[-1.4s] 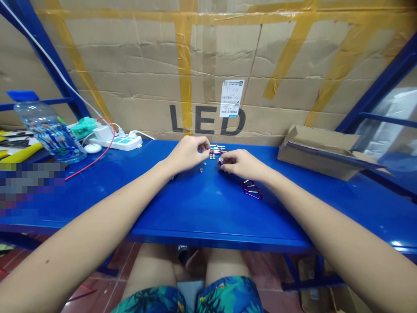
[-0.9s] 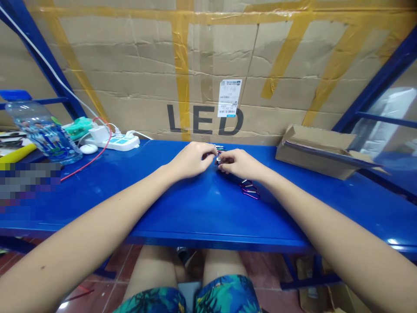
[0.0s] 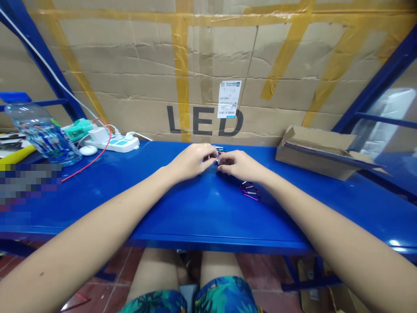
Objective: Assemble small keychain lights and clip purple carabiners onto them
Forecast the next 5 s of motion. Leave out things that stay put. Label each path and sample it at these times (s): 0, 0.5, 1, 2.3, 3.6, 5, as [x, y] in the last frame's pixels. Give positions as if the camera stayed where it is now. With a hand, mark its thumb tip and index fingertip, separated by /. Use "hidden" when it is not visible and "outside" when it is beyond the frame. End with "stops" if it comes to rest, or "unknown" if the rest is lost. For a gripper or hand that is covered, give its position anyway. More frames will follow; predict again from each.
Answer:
purple keychain light: [217, 163] [218, 162] [193, 135] [212, 153] stops
small metal end cap with ring: [200, 172] [199, 173] [199, 174] [217, 154] stops
left hand: [214, 158]/[217, 159] [216, 161]/[216, 161] [198, 138]/[199, 137] [214, 154]/[213, 163] [215, 152]/[216, 159] [218, 157]/[217, 157]
right hand: [221, 167]/[218, 169] [218, 165]/[216, 170] [201, 173]/[200, 176] [215, 156]/[220, 157] [217, 156]/[224, 167] [240, 177]/[245, 174]

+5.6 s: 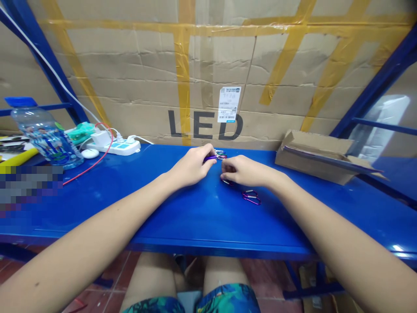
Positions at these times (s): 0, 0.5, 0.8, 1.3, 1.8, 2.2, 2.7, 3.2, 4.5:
purple keychain light: [211, 158] [210, 159] [210, 160] [212, 161] [211, 161] [213, 156] [217, 159] [220, 157] [218, 161]
purple carabiner: [227, 182] [222, 166] [222, 161] [223, 159] [221, 158] [229, 157] [232, 172] hidden hidden
left hand: [215, 160]/[214, 160] [215, 163]/[216, 162] [218, 163]/[214, 167] [220, 163]/[215, 161] [216, 164]/[215, 164] [210, 157]/[208, 156] [217, 158]/[217, 161] [190, 123]/[212, 137] [190, 125]/[213, 142]
right hand: [223, 178]/[227, 179] [222, 170]/[225, 171] [221, 161]/[228, 162] [225, 162]/[228, 162] [224, 162]/[226, 165] [231, 154]/[233, 158] [220, 163]/[218, 169] [221, 160]/[219, 166] [220, 162]/[215, 167]

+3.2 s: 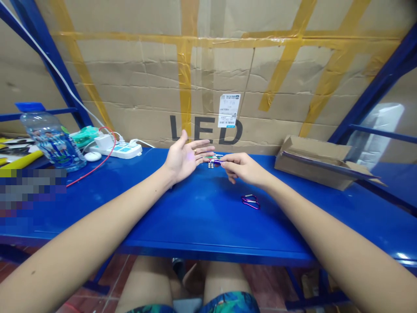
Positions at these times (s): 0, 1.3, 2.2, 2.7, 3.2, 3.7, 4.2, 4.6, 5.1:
purple keychain light: [220, 162] [217, 166] [217, 166] [220, 160] [219, 162] [219, 162] [229, 154] [220, 151] [207, 153]
left hand: [191, 129]/[212, 142] [191, 131]/[213, 147] [191, 131]/[213, 147] [191, 132]/[213, 147] [191, 132]/[213, 148] [192, 133]/[214, 149] [193, 134]/[202, 147] [190, 142]/[192, 148] [187, 142]/[191, 148]
right hand: [220, 164]/[219, 171] [220, 167]/[215, 172] [220, 167]/[213, 170] [223, 161]/[222, 168] [222, 162]/[222, 170] [221, 161]/[222, 170] [230, 155]/[229, 160] [221, 153]/[221, 153] [211, 152]/[207, 153]

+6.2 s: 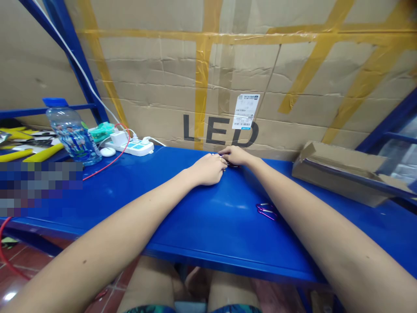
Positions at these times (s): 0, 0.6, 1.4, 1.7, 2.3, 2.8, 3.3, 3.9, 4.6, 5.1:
purple keychain light: [218, 156] [219, 156] [219, 164] [223, 163] stops
purple keychain light: [184, 182] [184, 182] [184, 182] [184, 182] [184, 182] [184, 183] [188, 184] [198, 176] [240, 169] [239, 171]
small metal end cap with ring: [182, 189] [182, 189] [182, 189] [182, 189] [182, 189] [181, 189] [187, 192] [200, 192] [219, 192] [219, 192]
left hand: [223, 169]/[225, 172] [223, 172]/[227, 172] [223, 185]/[228, 186] [222, 173]/[227, 178] [189, 170]/[188, 171] [185, 171]/[190, 175] [190, 171]/[192, 171] [197, 175]/[198, 175] [214, 178]/[223, 183] [211, 178]/[221, 185]
right hand: [224, 157]/[217, 155] [224, 157]/[217, 155] [223, 165]/[216, 164] [225, 164]/[217, 160] [232, 158]/[223, 160] [202, 186]/[185, 177] [201, 183]/[194, 184] [209, 190]/[207, 190] [237, 173]/[234, 169] [237, 173]/[232, 169]

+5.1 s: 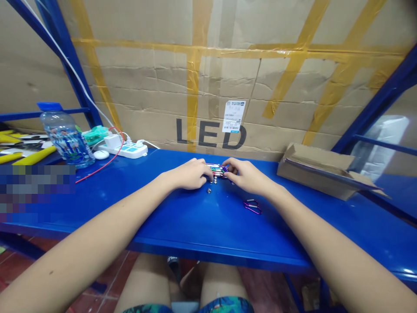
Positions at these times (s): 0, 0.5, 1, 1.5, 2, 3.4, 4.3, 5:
purple keychain light: [225, 170] [224, 176] stops
silver button battery: [211, 177] [207, 179] [202, 180] [214, 166] [222, 174] hidden hidden hidden
silver button battery: [211, 180] [208, 182] [208, 182] [208, 182] hidden [222, 171] hidden hidden
silver button battery: [211, 183] [208, 186] [208, 186] [208, 186] [208, 186] [208, 186] [209, 185] [214, 172]
left hand: [202, 178]/[212, 185] [204, 180]/[209, 182] [199, 181]/[200, 182] [212, 172]/[213, 173] [219, 176]/[223, 180] [220, 174]/[222, 175] [209, 180]/[212, 183] [212, 176]/[213, 178]
right hand: [225, 173]/[221, 169] [224, 178]/[222, 178] [223, 183]/[224, 183] [224, 185]/[220, 184] stops

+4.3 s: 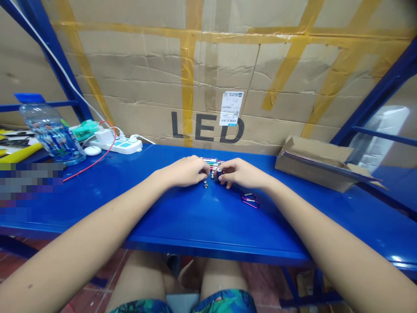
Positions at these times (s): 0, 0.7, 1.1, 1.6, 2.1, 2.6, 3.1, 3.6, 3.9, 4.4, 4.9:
purple keychain light: [220, 173] [219, 172] [219, 171] [216, 167] [206, 144] [211, 158] [214, 163] [218, 166] [217, 162] [216, 167] [217, 166]
small metal end cap with ring: [206, 185] [206, 185] [206, 185] [206, 185] [205, 185] [221, 158] [219, 164] [222, 166] [222, 163] [221, 166] [223, 166]
silver button battery: [205, 180] [210, 166] [217, 166] hidden hidden hidden hidden hidden hidden hidden hidden
left hand: [206, 175]/[208, 178] [208, 171]/[209, 173] [215, 169]/[219, 172] [217, 168]/[216, 167] [208, 148]/[210, 146] [216, 162]/[218, 160] [216, 159]/[215, 168] [220, 169]/[218, 172] [219, 162]/[217, 169] [219, 169]/[218, 172] [219, 168]/[218, 170]
right hand: [218, 180]/[215, 179] [218, 179]/[215, 179] [217, 177]/[215, 177] [215, 173]/[216, 178] [206, 187]/[205, 190] [222, 157]/[224, 160] [219, 162]/[222, 169] [221, 167]/[229, 175] [224, 164]/[230, 173] [222, 168]/[229, 175] [225, 168]/[233, 176]

